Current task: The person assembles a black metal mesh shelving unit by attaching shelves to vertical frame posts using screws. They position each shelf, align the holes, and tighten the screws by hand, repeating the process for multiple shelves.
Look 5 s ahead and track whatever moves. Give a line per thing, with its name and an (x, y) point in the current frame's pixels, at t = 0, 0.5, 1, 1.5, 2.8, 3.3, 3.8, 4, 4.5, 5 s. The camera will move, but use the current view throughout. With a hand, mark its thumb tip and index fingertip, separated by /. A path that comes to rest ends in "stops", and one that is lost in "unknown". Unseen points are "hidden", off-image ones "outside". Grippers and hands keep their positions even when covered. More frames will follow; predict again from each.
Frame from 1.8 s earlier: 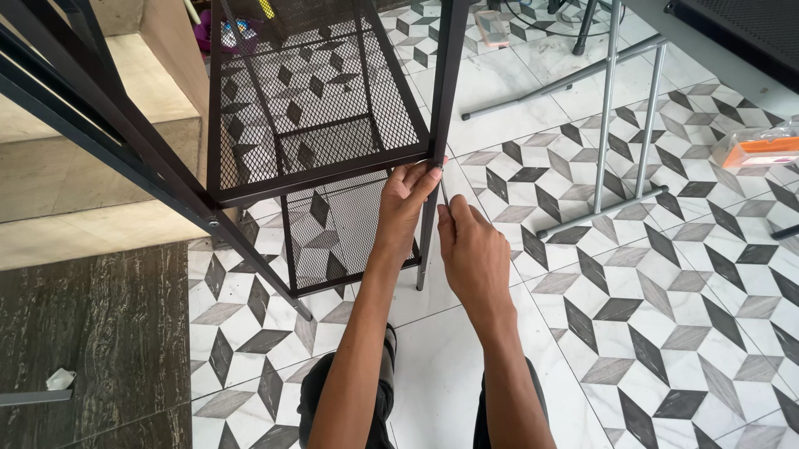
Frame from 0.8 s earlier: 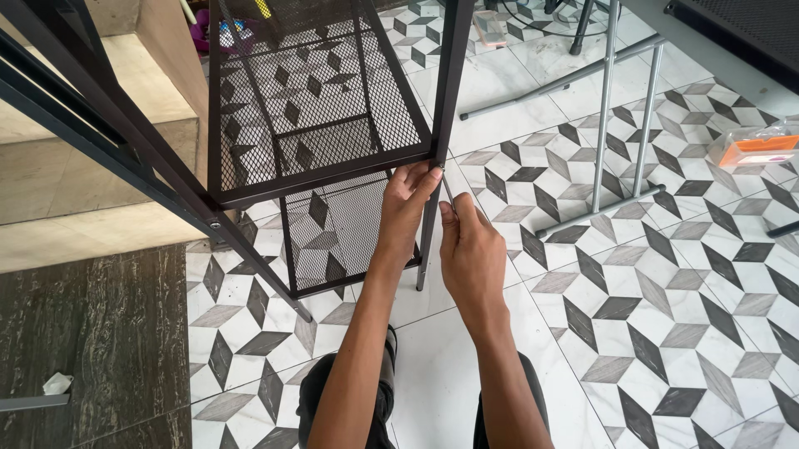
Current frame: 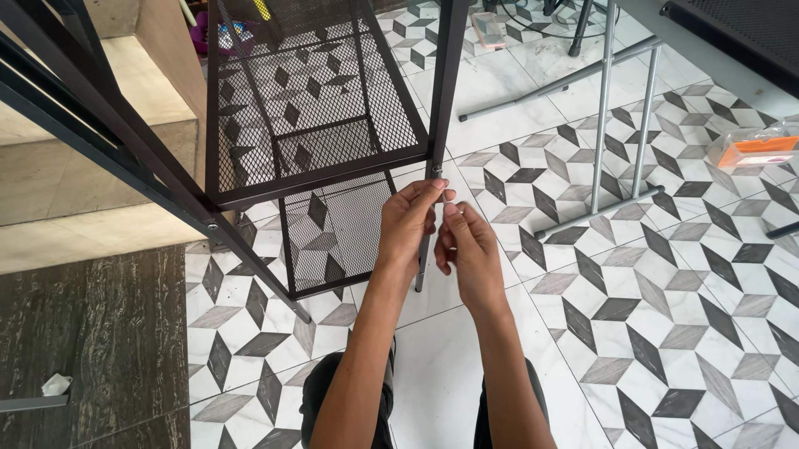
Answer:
left hand: (441, 183)/(448, 189) (442, 180)/(448, 187) (445, 181)/(449, 195) (441, 175)/(442, 187) (430, 171)/(433, 164) (427, 169)/(432, 170) (427, 172)/(431, 167) (428, 173)/(433, 177) (428, 175)/(434, 173) (430, 172)/(434, 168)
right hand: (451, 206)/(446, 230) (450, 207)/(441, 231) (445, 212)/(454, 220) (453, 199)/(454, 224) (453, 214)/(452, 196) (459, 210)/(449, 217) (455, 217)/(449, 196) (447, 225)/(429, 196) (444, 216)/(450, 200) (450, 210)/(445, 195)

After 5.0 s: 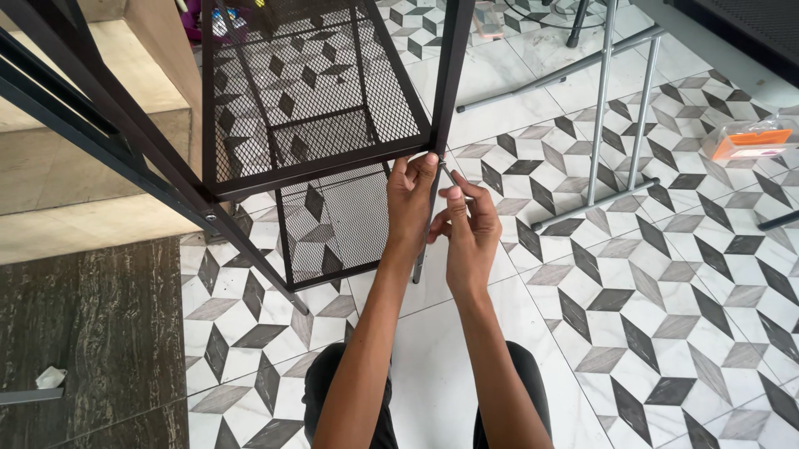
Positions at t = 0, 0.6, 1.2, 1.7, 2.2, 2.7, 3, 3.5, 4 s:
silver hex key: (451, 180) (465, 185) (468, 180) (451, 171) (446, 180) (453, 201) (458, 209) (512, 190) outside
small dark screw: (442, 163) (447, 166) (449, 168) (446, 164) (439, 170) (441, 194) (455, 204) (500, 177) outside
left hand: (433, 154)/(436, 150) (438, 158)/(438, 151) (440, 166)/(434, 155) (433, 165)/(442, 181) (428, 163)/(438, 168) (429, 186)/(434, 185) (446, 198)/(453, 205) (494, 170)/(497, 176) outside/(573, 12)
right hand: (454, 192)/(448, 177) (453, 185)/(455, 176) (455, 181)/(476, 163) (458, 170)/(443, 187) (438, 177)/(445, 188) (454, 204)/(448, 218) (466, 207)/(465, 224) (521, 179)/(502, 185) outside

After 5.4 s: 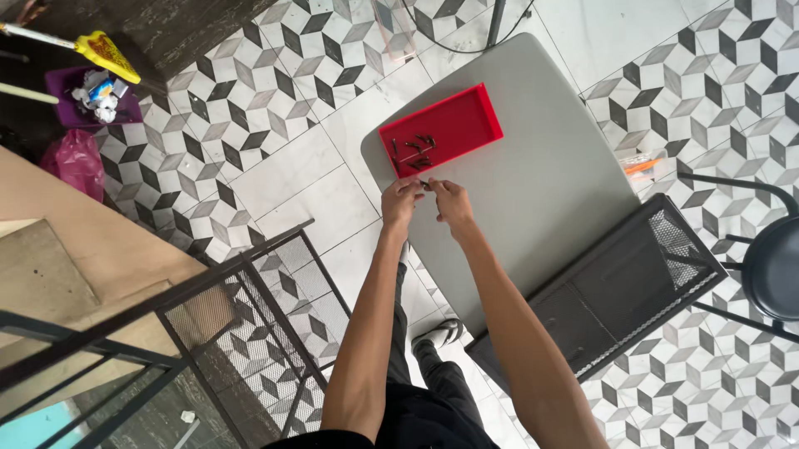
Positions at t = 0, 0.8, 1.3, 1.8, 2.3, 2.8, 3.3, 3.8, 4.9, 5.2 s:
silver hex key: (432, 187) (455, 292) (444, 430) outside outside outside (261, 434) outside outside outside
small dark screw: (423, 185) (446, 290) (432, 415) outside outside outside (261, 424) outside outside outside
left hand: (419, 183)/(420, 177) (441, 288)/(440, 284) (425, 408)/(429, 400) outside outside outside/(216, 448) (226, 418)/(232, 404) (267, 437)/(282, 432) (274, 440)/(282, 424) (274, 446)/(283, 430)
right hand: (433, 181)/(427, 190) (467, 285)/(466, 266) (445, 426)/(431, 418) outside outside outside (265, 431)/(265, 424) outside outside outside

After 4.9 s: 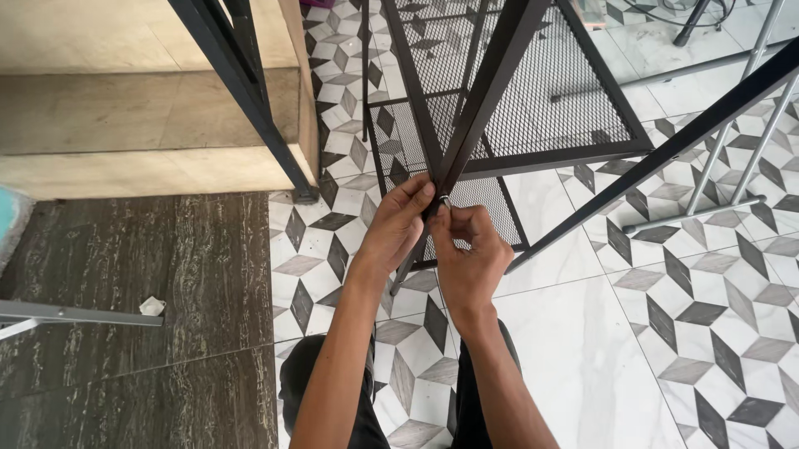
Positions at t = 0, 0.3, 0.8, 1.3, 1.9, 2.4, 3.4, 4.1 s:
silver hex key: (438, 211) (433, 217) (435, 222) (455, 212) (463, 212) (446, 215) (458, 227) (475, 215)
small dark screw: (444, 198) (442, 202) (451, 199) (451, 204) (454, 202) (455, 206) (456, 214) (458, 213)
left hand: (429, 187)/(442, 179) (428, 188)/(444, 181) (437, 183)/(452, 179) (435, 191)/(449, 183) (434, 182)/(450, 180) (440, 187)/(447, 182) (445, 172)/(461, 180) (448, 170)/(463, 191)
right hand: (439, 211)/(445, 220) (437, 207)/(443, 217) (449, 211)/(433, 222) (447, 215)/(452, 229) (485, 210)/(471, 216) (438, 207)/(439, 193) (454, 235)/(455, 235) (482, 203)/(496, 195)

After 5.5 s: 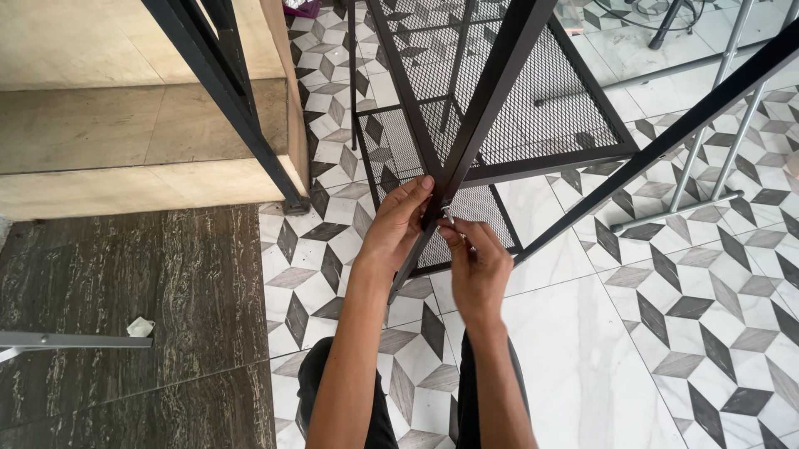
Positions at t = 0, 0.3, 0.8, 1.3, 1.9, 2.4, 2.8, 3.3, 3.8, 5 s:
silver hex key: (451, 221) (453, 218) (450, 209) (419, 228) (443, 225) (511, 185) (459, 213) (446, 217) stops
left hand: (426, 179)/(442, 188) (429, 180)/(443, 190) (427, 185)/(444, 195) (428, 181)/(441, 197) (430, 181)/(443, 194) (429, 181)/(444, 192) (427, 179)/(442, 189) (435, 194)/(443, 183) (452, 222)/(449, 191) (444, 207)/(452, 194)
right hand: (447, 231)/(447, 223) (464, 221)/(460, 229) (453, 208)/(458, 206) (411, 232)/(417, 217) (433, 237)/(434, 228) (503, 203)/(501, 199) (464, 226)/(465, 217) (450, 231)/(451, 225) (453, 226)/(454, 223) (457, 230)/(455, 228)

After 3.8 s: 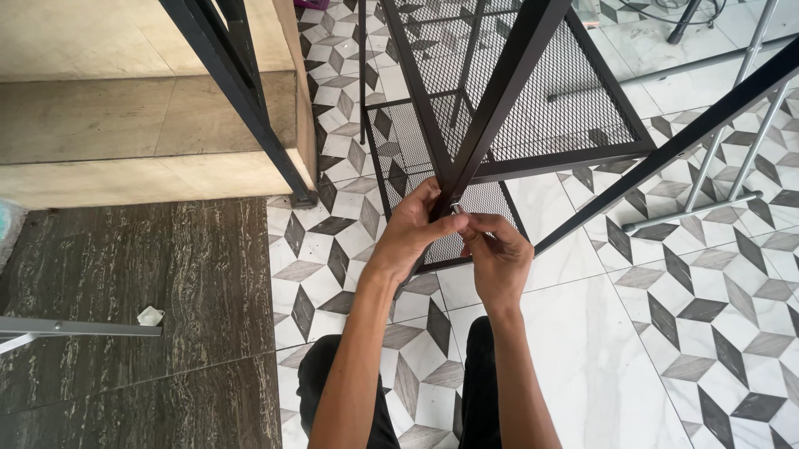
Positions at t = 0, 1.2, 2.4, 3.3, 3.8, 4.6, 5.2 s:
silver hex key: (462, 217) (459, 219) (470, 212) (444, 211) (435, 224) (462, 222) (459, 202)
left hand: (463, 220)/(459, 190) (456, 206)/(463, 193) (452, 201)/(453, 189) (439, 177)/(448, 198) (437, 170)/(453, 184) (438, 177)/(450, 191) (439, 177)/(451, 196)
right hand: (463, 225)/(464, 222) (467, 229)/(465, 226) (481, 217)/(487, 210) (437, 210)/(440, 194) (410, 227)/(413, 217) (468, 227)/(476, 226) (451, 208)/(458, 199)

